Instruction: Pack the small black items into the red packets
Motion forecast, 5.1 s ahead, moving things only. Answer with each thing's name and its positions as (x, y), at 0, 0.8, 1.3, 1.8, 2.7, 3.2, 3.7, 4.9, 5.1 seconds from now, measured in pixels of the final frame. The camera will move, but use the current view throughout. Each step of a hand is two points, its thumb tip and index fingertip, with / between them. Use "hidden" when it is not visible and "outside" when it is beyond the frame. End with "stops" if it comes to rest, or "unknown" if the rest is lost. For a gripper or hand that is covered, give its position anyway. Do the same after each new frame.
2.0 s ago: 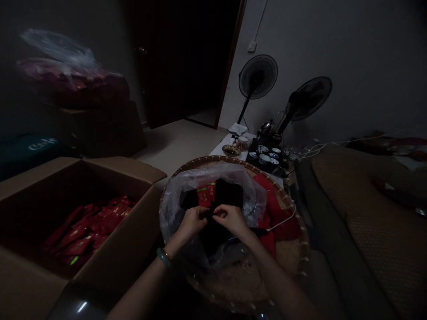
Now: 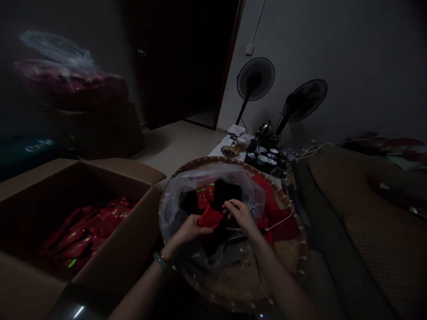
red foil packet: (210, 218) (209, 227) (212, 225) (214, 226) (212, 233) (214, 235) (214, 232) (234, 226) (234, 227)
black corded heat sealer: (244, 231) (244, 231) (244, 231) (244, 231) (244, 231) (244, 231) (244, 231) (259, 213) (258, 213)
left hand: (214, 232)/(212, 228) (209, 245)/(208, 239) (215, 241)/(216, 230) (215, 221)/(216, 222) (219, 234)/(217, 230) (222, 253)/(216, 243) (221, 234)/(217, 234) (243, 236)/(238, 229) (244, 239)/(239, 231)
right hand: (225, 203)/(222, 205) (215, 219)/(218, 227) (214, 229)/(208, 227) (217, 220)/(218, 219) (215, 222)/(218, 225) (209, 223)/(216, 229) (226, 218)/(222, 216) (242, 220)/(239, 212) (242, 220)/(239, 213)

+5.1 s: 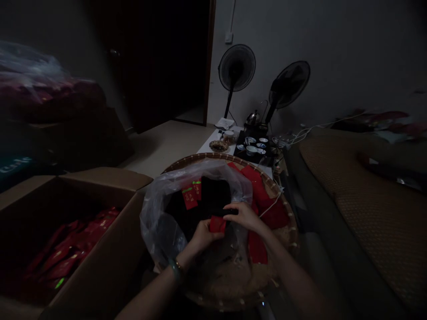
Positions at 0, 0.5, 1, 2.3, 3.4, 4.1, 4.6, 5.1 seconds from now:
red foil packet: (217, 226) (217, 228) (216, 229) (204, 229) (186, 236) hidden hidden hidden
red foil packet: (189, 197) (189, 197) (189, 197) (189, 197) (189, 197) (190, 200) (195, 229) (194, 235)
black corded heat sealer: (225, 212) (226, 209) (226, 210) (228, 219) (222, 230) stops
left hand: (226, 237)/(222, 229) (216, 225)/(221, 225) (217, 223)/(218, 231) (202, 224)/(206, 232) (186, 246)/(189, 235) (149, 221)/(152, 210) (185, 236)/(191, 230) (189, 237)/(194, 241)
right hand: (224, 218)/(222, 210) (224, 214)/(222, 207) (224, 218)/(222, 208) (217, 219)/(216, 212) (186, 231)/(190, 236) (190, 205)/(192, 197) (199, 224)/(193, 217) (199, 232)/(194, 220)

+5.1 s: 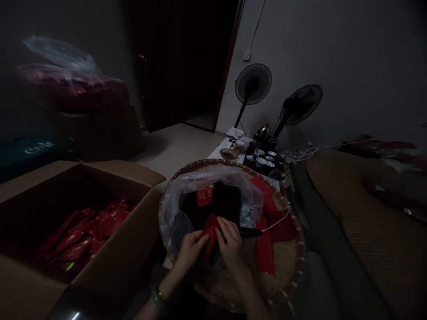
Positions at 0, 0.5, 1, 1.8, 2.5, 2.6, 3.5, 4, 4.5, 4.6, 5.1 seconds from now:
red foil packet: (211, 234) (212, 229) (212, 232) (212, 234) hidden hidden (204, 222) stops
handful of small black items: hidden hidden hidden hidden hidden hidden hidden (225, 205) (220, 213) (220, 214) (221, 218)
left hand: (210, 234)/(212, 239) (206, 234)/(209, 230) (202, 232)/(205, 231) (202, 229)/(202, 218) (207, 229)/(211, 219) (204, 226)/(210, 218) (200, 219)/(209, 215) (200, 216)/(208, 215) (200, 219)/(208, 214) stops
right hand: (220, 230)/(216, 218) (221, 231)/(217, 233) (215, 233)/(214, 233) (214, 238)/(209, 239) (211, 238)/(199, 233) (214, 231)/(202, 228) (220, 208)/(217, 201) (221, 208)/(221, 204) (226, 211)/(220, 206) (228, 208)/(221, 206) (227, 215)/(221, 210)

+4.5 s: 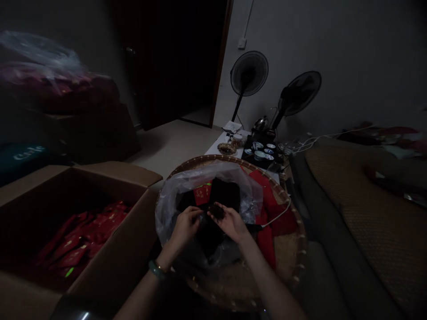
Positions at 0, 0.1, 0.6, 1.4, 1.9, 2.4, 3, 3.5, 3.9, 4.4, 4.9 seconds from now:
left hand: (197, 219)/(205, 213) (196, 220)/(205, 213) (196, 221)/(206, 213) (203, 223)/(210, 217) (202, 224)/(211, 215) (199, 221)/(205, 212) (197, 221)/(204, 212) (198, 222)/(205, 212) (200, 223)/(205, 214) (197, 223)/(205, 213) (195, 222)/(198, 208)
right hand: (223, 210)/(218, 204) (226, 206)/(218, 205) (224, 214)/(218, 209) (215, 224)/(207, 212) (213, 222)/(203, 215) (217, 228)/(211, 222) (213, 224)/(210, 223) (209, 224)/(209, 209) (208, 218)/(208, 215) (204, 225)/(200, 217) (206, 227)/(203, 226)

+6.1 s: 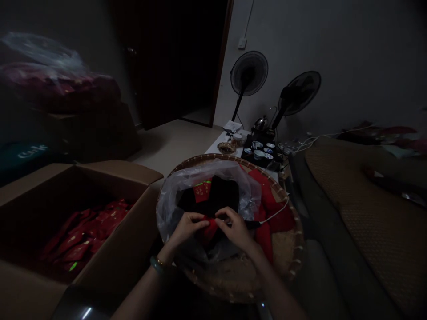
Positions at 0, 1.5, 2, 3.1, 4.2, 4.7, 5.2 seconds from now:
red foil packet: (209, 228) (205, 226) (209, 227) (212, 243) (227, 217) (232, 222) (230, 224)
black corded heat sealer: (250, 224) (250, 224) (250, 224) (250, 224) (243, 211) stops
left hand: (210, 223)/(211, 223) (206, 231)/(209, 220) (213, 235)/(212, 231) (221, 256)/(217, 246) (237, 227)/(233, 222) (243, 230)/(237, 226) (239, 237)/(234, 235)
right hand: (216, 219)/(214, 215) (210, 230)/(207, 225) (212, 225)/(210, 222) (216, 231)/(215, 232) (242, 220)/(238, 207) (241, 216)/(240, 209) (243, 216)/(239, 208)

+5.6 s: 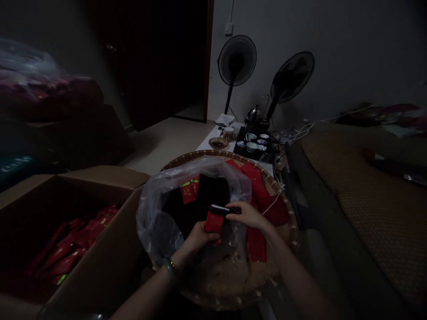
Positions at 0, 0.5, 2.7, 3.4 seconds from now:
red foil packet: (190, 190) (190, 190) (190, 190) (196, 200)
black corded heat sealer: (226, 210) (225, 210) (231, 227) (231, 227)
left hand: (223, 237)/(219, 233) (217, 215)/(216, 209) unknown
right hand: (227, 216)/(224, 208) (226, 216)/(223, 209) (204, 211)/(201, 213) (195, 205)/(196, 203)

